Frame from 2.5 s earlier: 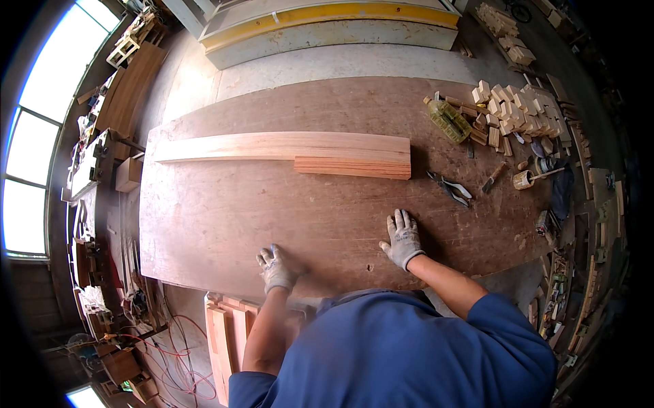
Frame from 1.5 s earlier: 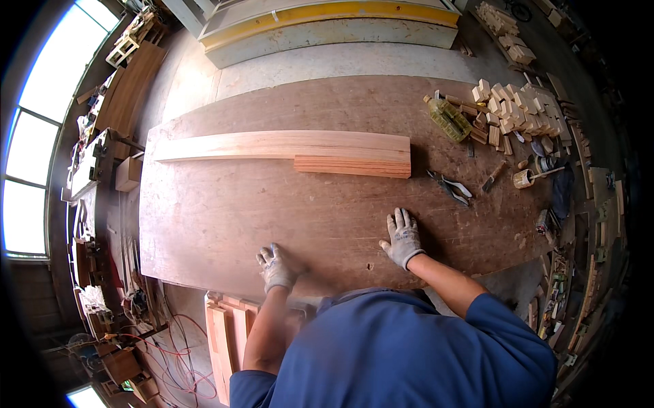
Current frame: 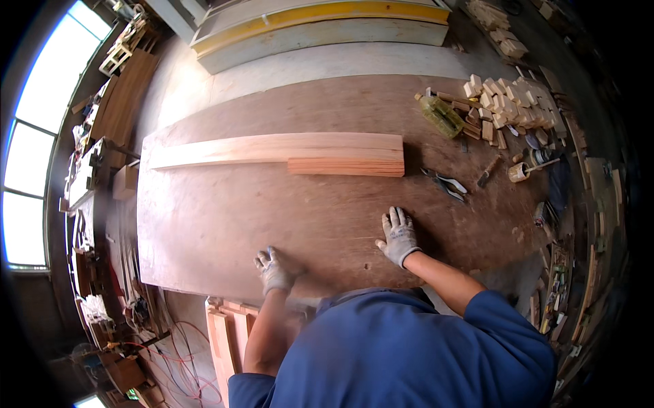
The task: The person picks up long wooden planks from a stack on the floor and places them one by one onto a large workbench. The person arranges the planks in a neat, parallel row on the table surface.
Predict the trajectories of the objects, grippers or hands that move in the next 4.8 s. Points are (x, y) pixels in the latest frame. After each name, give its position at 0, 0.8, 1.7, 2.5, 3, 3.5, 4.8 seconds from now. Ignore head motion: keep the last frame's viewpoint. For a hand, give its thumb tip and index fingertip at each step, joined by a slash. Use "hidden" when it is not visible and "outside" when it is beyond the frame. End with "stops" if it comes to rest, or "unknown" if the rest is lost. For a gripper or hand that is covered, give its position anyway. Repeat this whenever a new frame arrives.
left hand: (303, 272)/(267, 247) (300, 262)/(273, 234) (385, 287)/(396, 256) (396, 284)/(419, 267) (395, 283)/(421, 269) (400, 279)/(421, 261) (400, 318)/(406, 314)
right hand: (378, 242)/(386, 215) (372, 283)/(392, 265) (395, 346)/(390, 351) (375, 355)/(366, 357) (363, 357)/(360, 356) (361, 356)/(357, 356) (310, 360)/(307, 355)

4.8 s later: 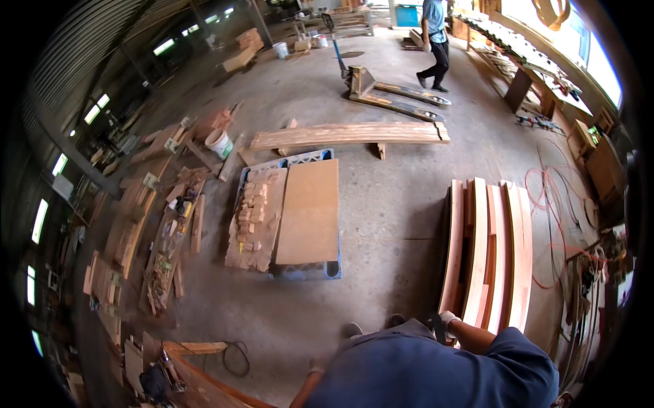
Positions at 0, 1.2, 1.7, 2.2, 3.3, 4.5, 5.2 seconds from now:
left hand: (329, 356)/(323, 351) (323, 340)/(321, 337) (327, 342)/(325, 341) (333, 342)/(329, 343) (341, 360)/(340, 359) (358, 371)/(361, 373) (354, 379)/(350, 380)
right hand: (431, 322)/(434, 322) (413, 337)/(418, 343) (421, 321)/(426, 326) (421, 322)/(424, 324) (417, 311)/(417, 311) (383, 293)/(388, 290) (372, 292)/(377, 293)

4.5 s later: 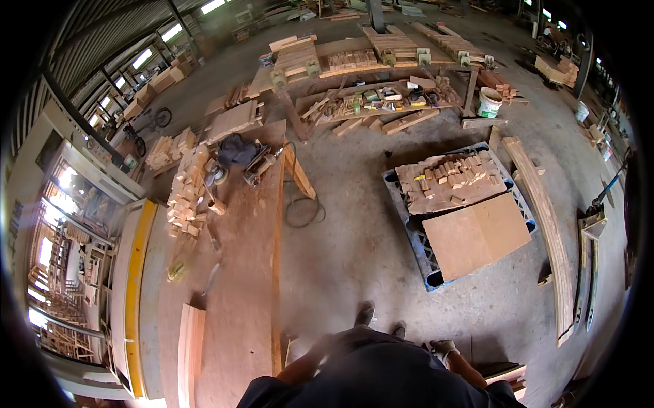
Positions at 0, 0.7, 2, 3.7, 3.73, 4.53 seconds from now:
long wooden plank with a short reddish block: (189, 362) (189, 362) (189, 362) (174, 368) (174, 369) outside
left hand: (341, 340)/(337, 341) (336, 344)/(333, 340) (280, 348)/(262, 338) (192, 330)/(188, 326) (194, 330)/(190, 325) (213, 338)/(202, 337)
right hand: (429, 345)/(431, 348) (429, 334)/(428, 339) (372, 315)/(379, 317) (383, 334)/(390, 334) (382, 333)/(389, 334) (371, 336)/(378, 336)

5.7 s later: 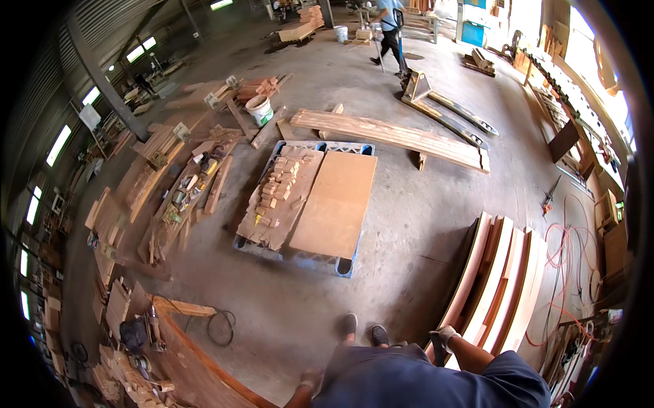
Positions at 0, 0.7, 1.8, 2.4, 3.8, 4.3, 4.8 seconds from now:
long knotted wooden plank with a short reddish block: (489, 283) (489, 283) (489, 283) (480, 313) (436, 339) (446, 369) outside
left hand: (325, 372)/(324, 370) (313, 304)/(313, 304) (383, 328)/(382, 317) (383, 327)/(393, 314) (468, 308)/(459, 323) (481, 369)/(466, 376) outside
right hand: (432, 332)/(435, 339) (407, 375)/(404, 381) (426, 380)/(420, 382) (443, 372)/(438, 373) outside outside outside

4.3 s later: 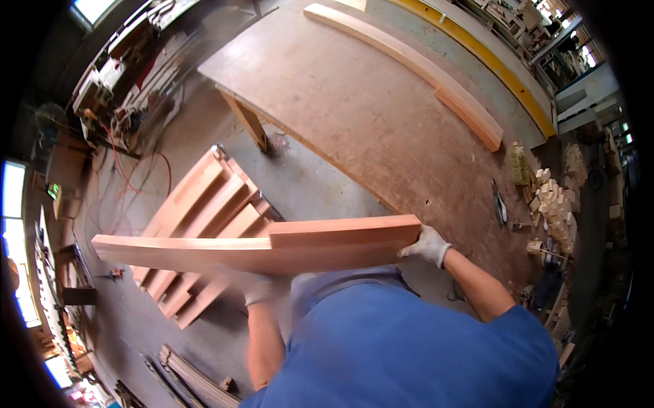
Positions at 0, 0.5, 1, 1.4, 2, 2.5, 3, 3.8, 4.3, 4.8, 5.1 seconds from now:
long knotted wooden plank with a short reddish block: (255, 251) (330, 187) (356, 137) (346, 104) (342, 97) (341, 81) (322, 92) (321, 99) (325, 101) (320, 98) (323, 96)
left hand: (216, 267)/(234, 245) (309, 168)/(323, 169) (339, 109)/(347, 122) (386, 135)/(373, 131) (373, 133)/(366, 140) (373, 127)/(373, 136) (367, 146)/(359, 150) (366, 148)/(355, 151) (363, 155)/(358, 149) (362, 156)/(357, 150) (356, 155)/(357, 154)
right hand: (400, 255)/(401, 232) (448, 260)/(447, 251) (441, 240)/(444, 233) (427, 194)/(431, 188) (420, 183)/(423, 178) (420, 167)/(430, 159) (404, 185)/(402, 171) (382, 189)/(389, 158) (395, 194)/(408, 168) (373, 184)/(376, 154) (377, 185)/(394, 147)

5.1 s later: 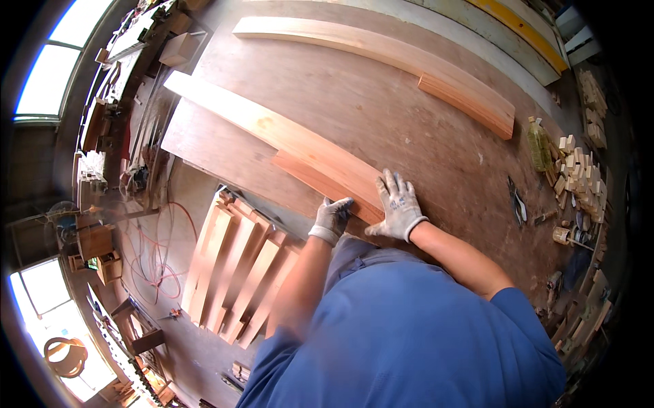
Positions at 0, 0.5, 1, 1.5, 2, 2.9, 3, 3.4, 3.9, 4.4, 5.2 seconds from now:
long knotted wooden plank with a short reddish block: (286, 136) (306, 141) (366, 124) (368, 122) (353, 127) (363, 104) (361, 104) (376, 102) (377, 97) (379, 95) (370, 93)
left hand: (342, 195)/(344, 190) (357, 205)/(358, 204) (355, 206)/(352, 209) (355, 209)/(356, 207) (357, 206)/(359, 207) (357, 204)/(358, 206) (357, 205)/(358, 207) (352, 207)/(353, 209) (343, 210)/(344, 211) (339, 205)/(340, 206) (345, 156)/(338, 152)
right hand: (369, 230)/(381, 177) (396, 229)/(406, 180) (477, 202)/(485, 158) (467, 197)/(482, 150) (460, 210)/(474, 165) (466, 157)/(474, 139) (457, 160)/(465, 138) (454, 153)/(456, 134) (460, 141)/(458, 130) (461, 136)/(460, 127) (465, 156)/(484, 126)

